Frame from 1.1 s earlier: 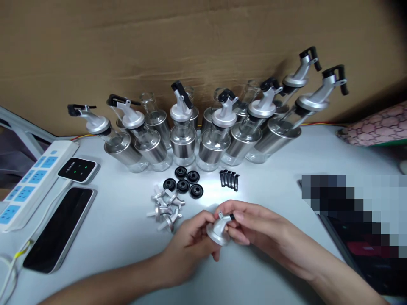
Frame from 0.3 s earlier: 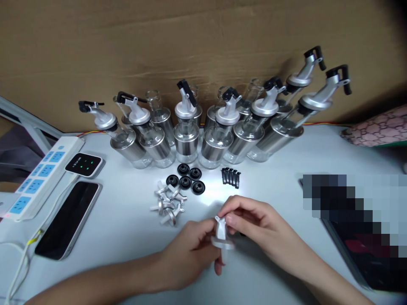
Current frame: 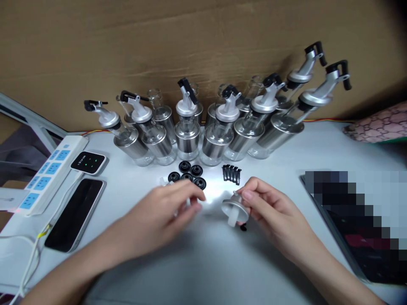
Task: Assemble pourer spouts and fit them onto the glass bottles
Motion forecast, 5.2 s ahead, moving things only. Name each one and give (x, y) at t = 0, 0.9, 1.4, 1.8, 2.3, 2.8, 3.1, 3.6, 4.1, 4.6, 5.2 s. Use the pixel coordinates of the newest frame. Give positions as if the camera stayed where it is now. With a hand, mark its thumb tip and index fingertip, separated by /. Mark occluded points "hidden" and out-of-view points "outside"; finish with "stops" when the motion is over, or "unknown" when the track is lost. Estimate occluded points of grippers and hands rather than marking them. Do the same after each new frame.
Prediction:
silver pourer spout: (235, 208) (237, 194) (247, 187) (233, 201) (227, 201) (226, 203) (226, 205) (216, 204) stops
black ribbed rubber stopper: (174, 177) (179, 176) (223, 226) (218, 207) (219, 207) (218, 209) (219, 210) (213, 210) stops
left hand: (197, 201)/(200, 207) (174, 175)/(176, 179) (219, 212)/(211, 219) (211, 200)/(207, 209) (219, 213)/(213, 207) (216, 215)/(221, 190) (216, 217)/(224, 197) (211, 216)/(212, 201) (218, 220)/(212, 205) (212, 214)/(213, 206) (212, 212)/(213, 199)
right hand: (241, 191)/(242, 204) (246, 182)/(241, 175) (253, 181)/(249, 182) (238, 194)/(236, 199) (233, 193)/(228, 196) (232, 196)/(226, 198) (230, 197)/(223, 200) (226, 205)/(215, 200) (220, 218)/(211, 204) (221, 217)/(212, 204) (219, 214)/(210, 201)

